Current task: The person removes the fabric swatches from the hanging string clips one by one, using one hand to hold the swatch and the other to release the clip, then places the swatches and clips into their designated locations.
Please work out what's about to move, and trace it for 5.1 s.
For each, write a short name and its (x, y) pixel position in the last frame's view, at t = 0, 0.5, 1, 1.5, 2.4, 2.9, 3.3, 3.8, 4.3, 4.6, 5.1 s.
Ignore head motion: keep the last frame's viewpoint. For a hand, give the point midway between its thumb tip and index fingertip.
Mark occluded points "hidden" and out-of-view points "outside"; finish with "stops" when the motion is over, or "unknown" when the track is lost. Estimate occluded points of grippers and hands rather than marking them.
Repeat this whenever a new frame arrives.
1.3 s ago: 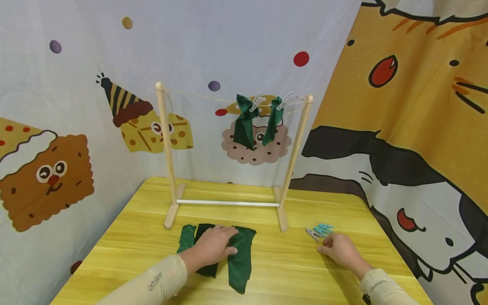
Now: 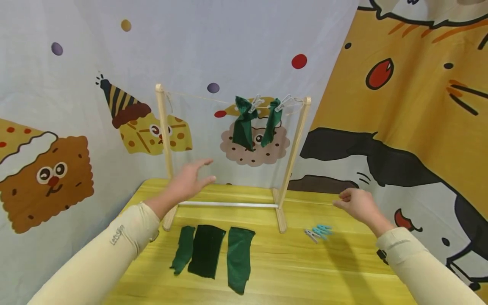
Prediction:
dark green fabric swatch: (243, 125) (243, 125) (243, 125) (245, 129) (246, 129) (246, 127) (242, 125) (237, 136) (230, 140) (225, 142) (214, 162)
light gray clothespin: (255, 103) (255, 103) (255, 103) (255, 103) (254, 104) (254, 104) (254, 103) (259, 97) (260, 94) (260, 95) (284, 118)
left hand: (216, 170) (230, 115) (244, 104) (249, 107) (250, 103) (247, 101) (243, 103) (238, 107) (234, 115) (229, 116) (219, 137)
right hand: (338, 201) (343, 135) (321, 92) (266, 91) (257, 100) (258, 102) (259, 100) (262, 93) (264, 94) (264, 94) (290, 124)

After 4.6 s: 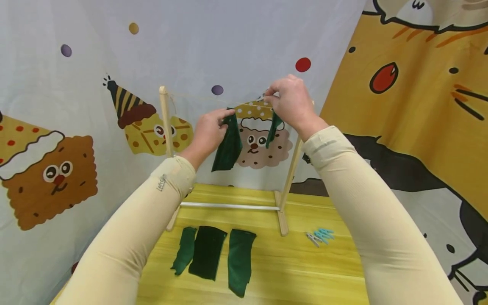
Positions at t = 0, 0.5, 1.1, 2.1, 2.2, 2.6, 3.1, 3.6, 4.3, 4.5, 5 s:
dark green fabric swatch: (228, 143) (216, 163) (204, 203) (276, 259) (275, 265) stops
light gray clothespin: (263, 97) (287, 120) (319, 211) (321, 232) (318, 233) (313, 234) (305, 238) stops
left hand: (232, 117) (222, 139) (214, 185) (272, 232) (266, 248) (271, 260) stops
right hand: (267, 96) (293, 126) (323, 216) (329, 234) (327, 235) (320, 240) (311, 248) stops

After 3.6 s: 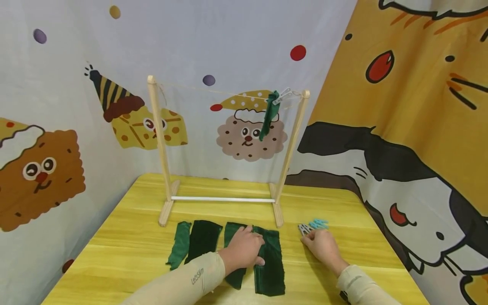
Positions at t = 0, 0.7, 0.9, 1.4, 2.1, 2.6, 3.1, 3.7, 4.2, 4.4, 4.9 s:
left hand: (267, 256) (266, 256) (266, 256) (265, 257) (265, 257) (265, 249) (249, 225) (240, 211) (235, 201) (234, 197) (234, 191)
right hand: (305, 242) (305, 243) (305, 243) (305, 243) (305, 243) (306, 244) (306, 241) (305, 229) (303, 220) (302, 218) (301, 213)

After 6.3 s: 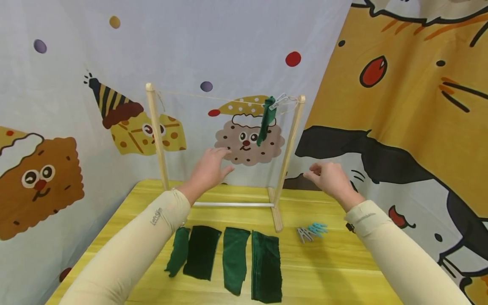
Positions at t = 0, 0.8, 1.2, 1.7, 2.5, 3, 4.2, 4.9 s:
green fabric swatch: (267, 119) (267, 119) (267, 119) (268, 119) (268, 121) (267, 124) (263, 128) (242, 137)
left hand: (234, 160) (262, 122) (272, 113) (274, 113) (273, 106) (272, 108) (265, 116) (248, 120)
right hand: (309, 175) (324, 122) (324, 94) (284, 94) (283, 99) (284, 101) (289, 100) (295, 98)

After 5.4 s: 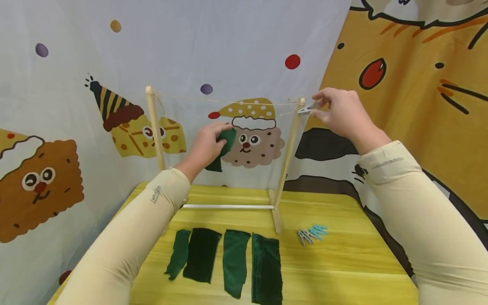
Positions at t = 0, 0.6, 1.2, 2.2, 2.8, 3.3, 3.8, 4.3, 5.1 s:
green fabric swatch: (225, 145) (207, 174) (235, 205) (292, 270) stops
light gray clothespin: (307, 109) (323, 183) (322, 229) (328, 235) (319, 240) (313, 240) (304, 237) (300, 237) (314, 243)
left hand: (231, 133) (209, 163) (241, 196) (300, 245) (286, 265) (289, 278) (292, 277) (290, 275) (281, 264)
right hand: (314, 108) (329, 189) (328, 234) (335, 241) (326, 245) (319, 245) (308, 245) (305, 245) (321, 255)

